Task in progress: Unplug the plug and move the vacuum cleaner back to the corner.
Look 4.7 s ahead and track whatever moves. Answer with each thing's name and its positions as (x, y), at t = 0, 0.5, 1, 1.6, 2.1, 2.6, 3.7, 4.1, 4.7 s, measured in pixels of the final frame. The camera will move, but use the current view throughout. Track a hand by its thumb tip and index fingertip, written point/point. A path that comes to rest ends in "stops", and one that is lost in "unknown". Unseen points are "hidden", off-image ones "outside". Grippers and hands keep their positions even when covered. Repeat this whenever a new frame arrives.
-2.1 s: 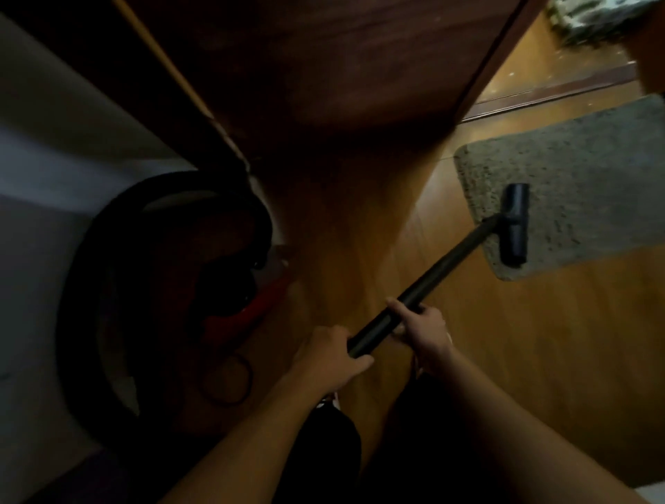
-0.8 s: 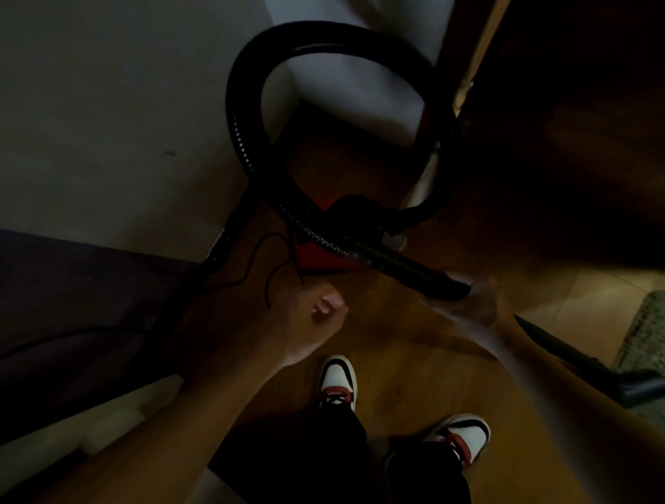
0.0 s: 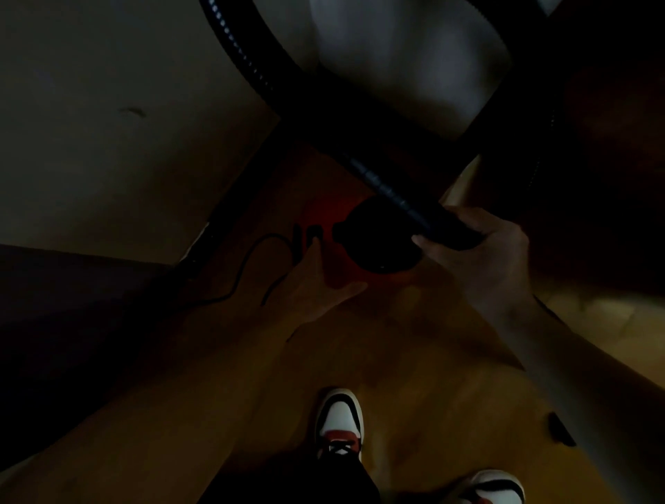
red and black vacuum cleaner canister: (359, 239) (359, 239) (359, 239) (359, 239) (359, 239) (359, 239) (359, 239) (359, 239) (326, 254)
black vacuum wand with hose and floor nozzle: (452, 231) (440, 240) (390, 236) outside hidden hidden outside (262, 68) (346, 107)
black power cord with plug: (223, 298) (223, 298) (223, 298) (223, 298) (223, 298) (92, 377) (242, 408) (280, 397) (333, 367)
left hand: (369, 284)/(316, 236) (377, 280)/(323, 230) (316, 267)/(263, 195) unknown
right hand: (415, 237)/(427, 217) (404, 248)/(418, 221) (345, 264)/(354, 231) outside unknown

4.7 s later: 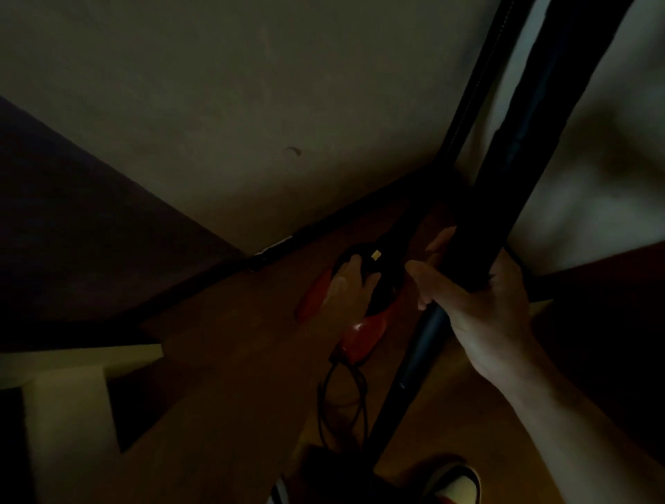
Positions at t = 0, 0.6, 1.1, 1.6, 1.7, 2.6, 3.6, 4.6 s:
red and black vacuum cleaner canister: (369, 307) (352, 332) (292, 376) hidden hidden hidden hidden hidden
black power cord with plug: (324, 410) (302, 420) (237, 491) outside outside hidden hidden hidden
left hand: (381, 272)/(363, 267) (369, 295)/(346, 284) unknown

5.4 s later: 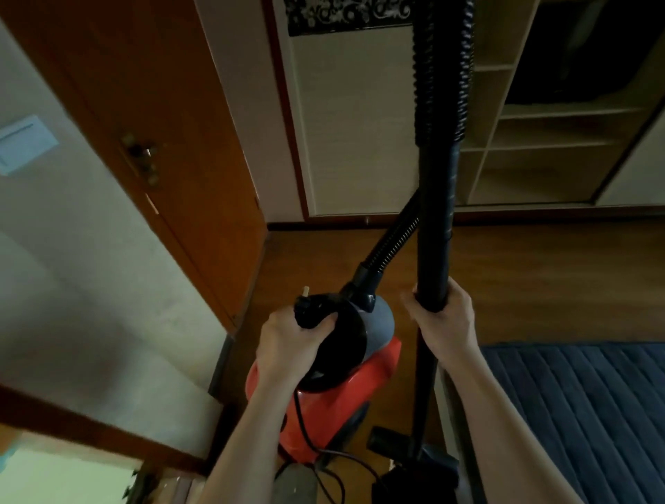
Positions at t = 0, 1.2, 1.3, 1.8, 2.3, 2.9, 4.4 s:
red and black vacuum cleaner canister: (327, 374) (392, 145) (396, 130) (450, 121) (532, 104) (614, 99) outside
black vacuum wand with hose and floor nozzle: (432, 291) (443, 122) (448, 118) (498, 113) (587, 92) outside outside
black power cord with plug: (322, 457) (386, 165) (390, 147) (435, 135) (518, 118) (595, 110) outside
left hand: (336, 314)/(321, 329) (402, 130)/(398, 128) (410, 111)/(400, 123) (462, 104)/(454, 109) (546, 88)/(538, 93) (635, 86)/(627, 87) outside
right hand: (403, 297)/(415, 298) (430, 128)/(436, 126) (436, 124)/(441, 120) (486, 120)/(488, 109) (576, 99)/(583, 82) (663, 95)/outside outside

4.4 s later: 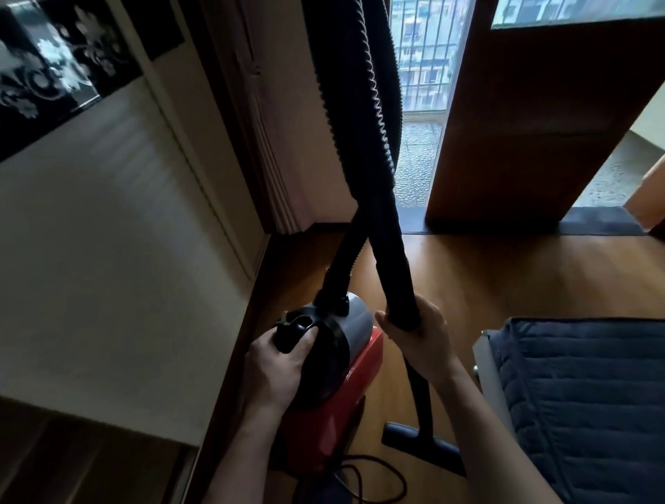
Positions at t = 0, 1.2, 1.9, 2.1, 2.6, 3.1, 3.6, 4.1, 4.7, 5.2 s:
red and black vacuum cleaner canister: (327, 387) (339, 179) (344, 150) (340, 160) (330, 209) (327, 243) (333, 251) stops
black vacuum wand with hose and floor nozzle: (401, 310) (378, 103) (379, 74) (370, 83) (341, 152) (334, 171) (335, 191) (335, 193) (334, 203) (335, 202)
black power cord with plug: (351, 466) (350, 175) (362, 140) (358, 150) (343, 206) (340, 244) (342, 253) stops
left hand: (314, 329)/(306, 342) (336, 141)/(333, 147) (338, 120)/(337, 128) (334, 131)/(332, 140) (326, 184)/(322, 198) (323, 222)/(320, 230) (329, 230)/(326, 237) stops
right hand: (380, 314)/(386, 306) (370, 134)/(375, 129) (370, 108)/(376, 96) (363, 115)/(368, 104) (336, 168)/(340, 166) (325, 172)/(330, 174) (330, 196)/(332, 199) (329, 194)/(332, 198) (329, 204)/(332, 209) (330, 205)/(333, 208)

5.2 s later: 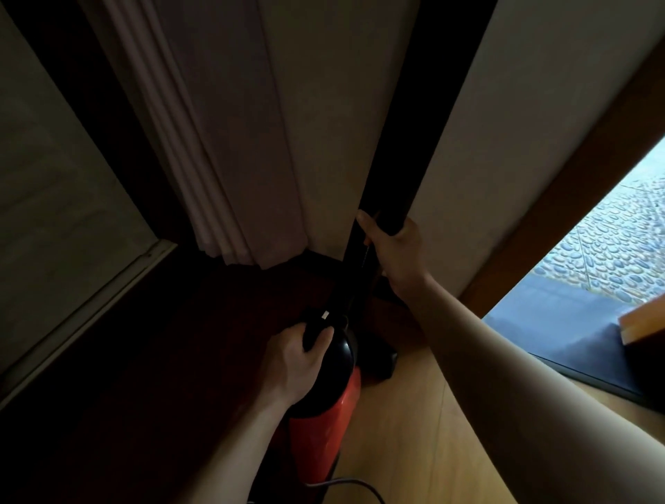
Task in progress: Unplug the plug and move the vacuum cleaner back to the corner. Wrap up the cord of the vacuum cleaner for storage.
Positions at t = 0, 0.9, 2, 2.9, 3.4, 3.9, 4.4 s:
red and black vacuum cleaner canister: (320, 403) (310, 408) (300, 412) (277, 424) stops
black vacuum wand with hose and floor nozzle: (384, 213) (378, 217) (368, 238) (337, 310) stops
black power cord with plug: (332, 481) (319, 480) outside outside outside outside outside
left hand: (326, 326)/(322, 343) (320, 327)/(311, 355) (306, 383)/(286, 333) outside/(234, 451) (233, 499)/(255, 434) outside/(255, 438) outside/(247, 472)
right hand: (360, 215)/(369, 235) (355, 217)/(364, 238) (334, 284)/(387, 265) outside/(314, 450) (285, 415)/(292, 412) (382, 491)/(383, 490) outside

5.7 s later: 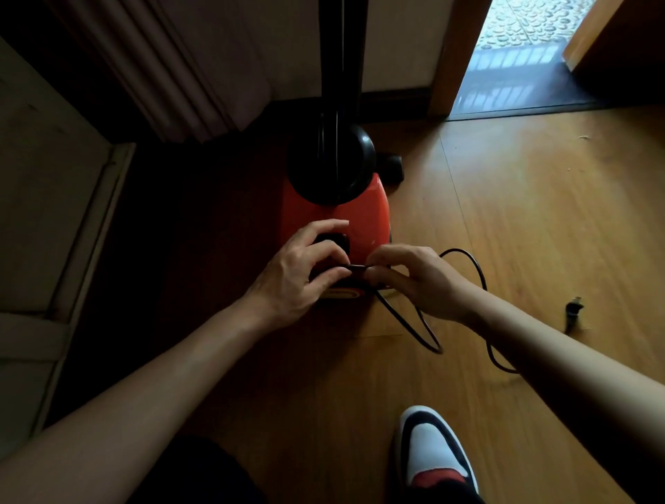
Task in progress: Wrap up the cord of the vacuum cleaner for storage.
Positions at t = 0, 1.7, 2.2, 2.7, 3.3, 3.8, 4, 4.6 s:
black power cord with plug: (421, 312) (387, 283) (390, 290) (386, 291) (374, 296) (371, 317) (372, 317) (411, 289)
left hand: (347, 271)/(347, 266) (322, 287)/(320, 224) (318, 294)/(318, 225) (325, 275)/(330, 214) (296, 256)/(329, 215) (286, 265)/(327, 214) (286, 264)/(327, 214) (290, 269)/(326, 216)
right hand: (371, 272)/(364, 275) (293, 301)/(282, 300) (343, 307)/(337, 309) (386, 285)/(385, 300) (304, 291)/(284, 300) (289, 294)/(276, 331) (294, 293)/(285, 323) (384, 288)/(382, 303)

